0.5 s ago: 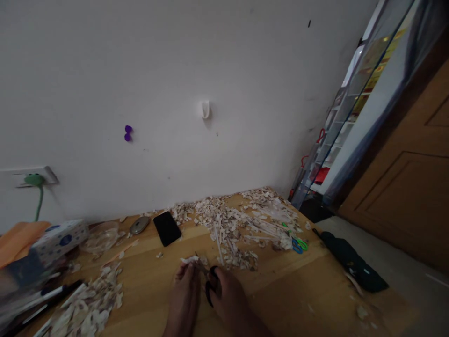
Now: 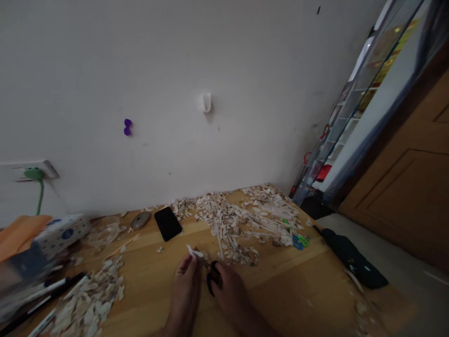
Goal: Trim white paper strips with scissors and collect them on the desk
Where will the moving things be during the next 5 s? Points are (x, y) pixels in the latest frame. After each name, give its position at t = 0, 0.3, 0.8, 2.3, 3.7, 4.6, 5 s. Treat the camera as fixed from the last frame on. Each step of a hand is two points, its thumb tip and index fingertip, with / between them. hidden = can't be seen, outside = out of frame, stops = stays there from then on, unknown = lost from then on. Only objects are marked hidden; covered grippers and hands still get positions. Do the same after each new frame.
left hand: (198, 258)/(193, 253) (196, 256)/(191, 257) (197, 258)/(193, 256) (197, 256)/(196, 256) (199, 259)/(197, 265) (200, 261)/(198, 260) (200, 259)/(200, 261)

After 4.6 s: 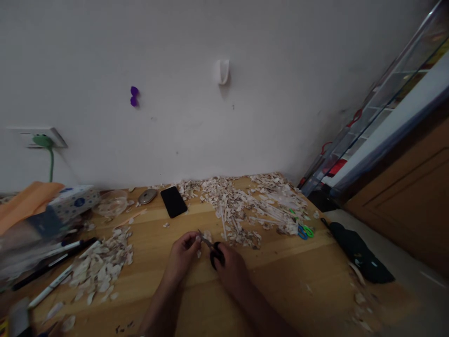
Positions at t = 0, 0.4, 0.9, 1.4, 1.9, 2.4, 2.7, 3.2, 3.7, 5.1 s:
black-handled scissors: (213, 249) (212, 248) (213, 248) (213, 249) (213, 248) (213, 249) (213, 250) (220, 244) (218, 245) (228, 298)
white paper piece: (201, 237) (200, 236) (198, 234) (198, 236) (199, 235) (199, 235) (197, 237) (197, 237) (200, 237) (140, 239)
left hand: (204, 239)/(202, 237) (204, 237)/(203, 239) (200, 235)/(201, 238) (203, 236)/(202, 239) (201, 236)/(200, 237) (204, 238)/(200, 241) (200, 239)/(200, 241) (201, 238)/(196, 240) (200, 239)/(195, 232) (188, 235)/(192, 232)
right hand: (216, 257)/(212, 252) (216, 258)/(213, 250) (216, 256)/(213, 251) (217, 258)/(213, 251) (217, 258)/(213, 251) (216, 259)/(213, 252) (217, 259)/(213, 252) (219, 250)/(217, 252) (218, 251)/(215, 251) (239, 307)/(232, 304)

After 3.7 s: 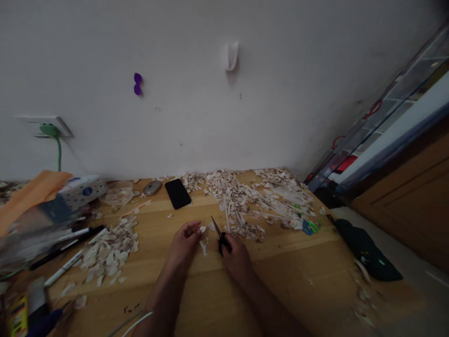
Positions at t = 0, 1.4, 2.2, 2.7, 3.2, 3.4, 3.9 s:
black-handled scissors: (221, 237) (230, 287) (241, 294) (249, 299) (253, 261) stops
white paper piece: (203, 228) (145, 228) stops
left hand: (204, 230)/(198, 224) (192, 226)/(195, 224) unknown
right hand: (221, 243)/(218, 243) (241, 296)/(234, 293) unknown

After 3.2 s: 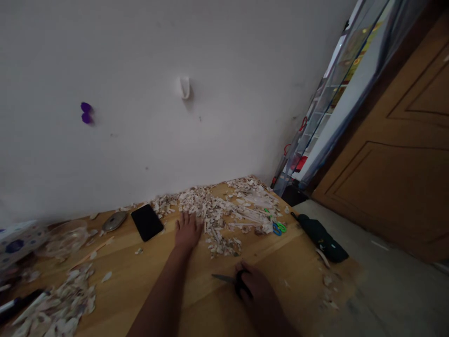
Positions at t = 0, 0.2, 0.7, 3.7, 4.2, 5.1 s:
pile of white paper scraps: (197, 203) (198, 200) (202, 202) (209, 206) stops
left hand: (201, 223)/(195, 214) (213, 221)/(207, 205) (201, 202)/(199, 194) (191, 191)/(192, 194) (201, 199)/(198, 196) (197, 204)/(197, 202)

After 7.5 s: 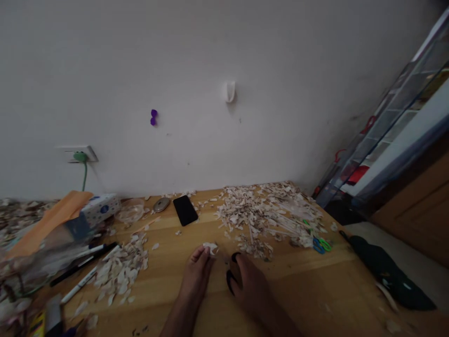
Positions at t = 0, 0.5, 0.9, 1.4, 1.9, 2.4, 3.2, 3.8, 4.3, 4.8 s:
black-handled scissors: (230, 269) (231, 267) (229, 267) (230, 265) (232, 265) (234, 260) (230, 266) stops
left hand: (210, 249)/(208, 249) (211, 249)/(206, 247) (207, 247)/(206, 248) (213, 249)/(211, 251) (216, 252)/(216, 254) (214, 251)/(212, 251) (212, 249)/(212, 250) (217, 251)/(214, 247) (212, 249)/(206, 254) (215, 250)/(210, 248)
right hand: (233, 275)/(232, 258) (236, 275)/(232, 264) (235, 277)/(231, 265) (235, 273)/(232, 265) (236, 271)/(232, 265) (239, 268)/(233, 260) (234, 273)/(233, 267) stops

